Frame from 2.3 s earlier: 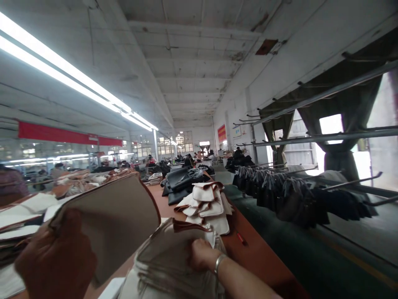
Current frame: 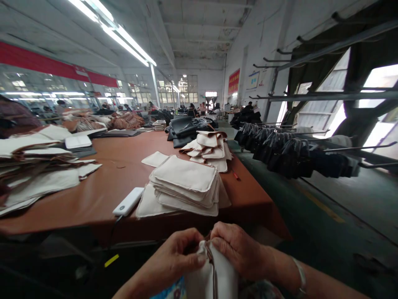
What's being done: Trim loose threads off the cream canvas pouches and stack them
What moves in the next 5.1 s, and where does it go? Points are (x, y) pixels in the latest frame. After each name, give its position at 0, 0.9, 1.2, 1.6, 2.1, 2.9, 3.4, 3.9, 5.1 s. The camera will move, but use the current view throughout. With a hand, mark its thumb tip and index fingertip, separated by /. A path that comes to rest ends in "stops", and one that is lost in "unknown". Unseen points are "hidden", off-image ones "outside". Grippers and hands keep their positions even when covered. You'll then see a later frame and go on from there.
cream canvas pouch: (210, 272) (217, 272) (217, 274) (218, 273) (220, 275) (220, 274) (218, 272) (230, 271) (224, 272)
left hand: (208, 258)/(204, 256) (215, 247)/(210, 257) (214, 250)/(212, 258) (216, 250)/(212, 258) (220, 245)/(212, 258) (218, 246)/(208, 258) (223, 246)/(217, 266) (226, 254)/(210, 267) (222, 251)/(210, 263)
right hand: (213, 239)/(214, 249) (215, 239)/(218, 252) (214, 250)/(217, 253) (217, 247)/(217, 252) (217, 246)/(216, 247) (219, 246)/(216, 249) (226, 263)/(216, 262) (225, 243)/(231, 260) (225, 261)/(227, 255)

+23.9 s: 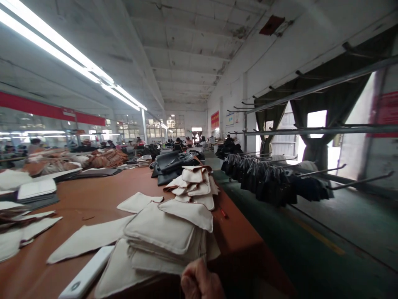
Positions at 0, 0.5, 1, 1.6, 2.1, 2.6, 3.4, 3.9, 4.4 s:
cream canvas pouch: hidden hidden (185, 261) outside outside outside outside outside outside
red-handled thread trimming tool: (224, 213) (227, 211) (231, 209) (204, 287) (212, 284) (206, 288) (206, 286) (201, 288) (201, 282)

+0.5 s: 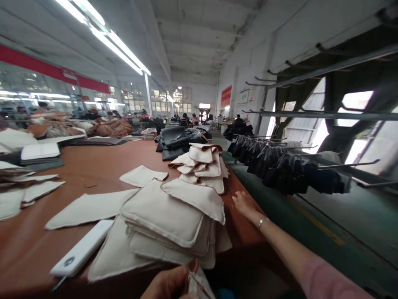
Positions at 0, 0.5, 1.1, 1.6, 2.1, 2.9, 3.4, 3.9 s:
cream canvas pouch: hidden (195, 280) outside hidden outside outside hidden outside
red-handled thread trimming tool: (239, 200) (244, 198) outside outside outside outside outside outside
right hand: (232, 195)/(234, 193) (236, 193)/(237, 192) outside outside outside outside outside outside

